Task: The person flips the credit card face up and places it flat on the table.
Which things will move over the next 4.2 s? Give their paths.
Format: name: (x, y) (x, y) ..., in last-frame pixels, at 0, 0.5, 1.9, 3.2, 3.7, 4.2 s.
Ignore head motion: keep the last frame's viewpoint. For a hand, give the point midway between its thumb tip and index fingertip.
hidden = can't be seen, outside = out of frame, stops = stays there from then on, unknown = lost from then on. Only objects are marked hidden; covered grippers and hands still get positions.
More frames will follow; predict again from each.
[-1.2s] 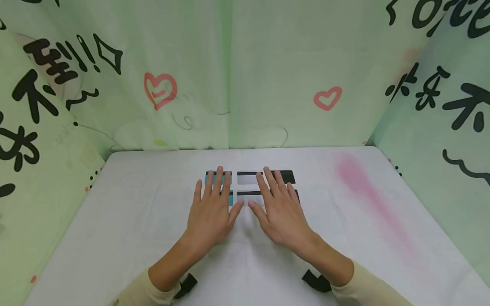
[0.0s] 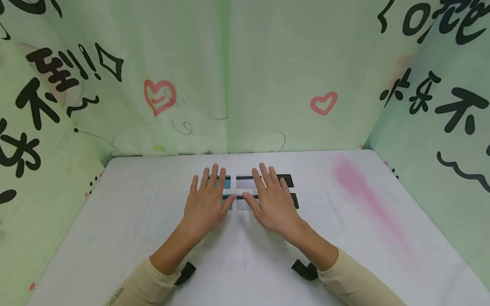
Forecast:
left hand: (235, 182) (234, 177) (227, 164) (220, 168) (221, 172) (219, 175)

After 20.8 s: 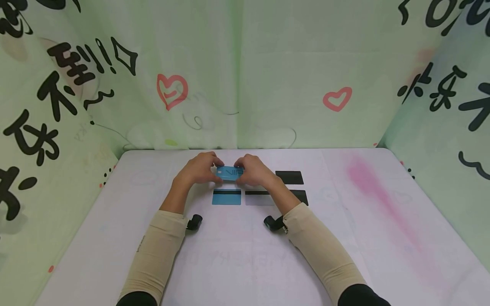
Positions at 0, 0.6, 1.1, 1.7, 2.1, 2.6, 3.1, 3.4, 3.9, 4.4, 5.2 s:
right hand: (242, 173) (243, 174) (243, 173) (244, 174) (244, 175) (243, 175) (244, 175) (244, 175) (244, 175) (246, 174) (253, 172)

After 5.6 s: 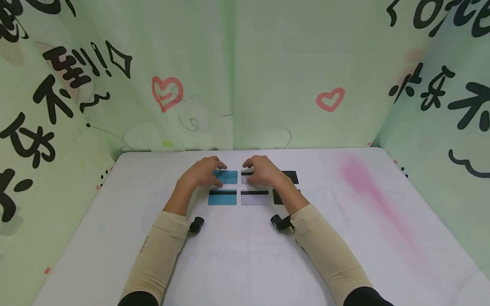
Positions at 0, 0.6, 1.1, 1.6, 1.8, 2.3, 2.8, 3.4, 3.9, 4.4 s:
left hand: (231, 176) (240, 175) (252, 176) stops
right hand: (252, 173) (261, 174) (271, 176) stops

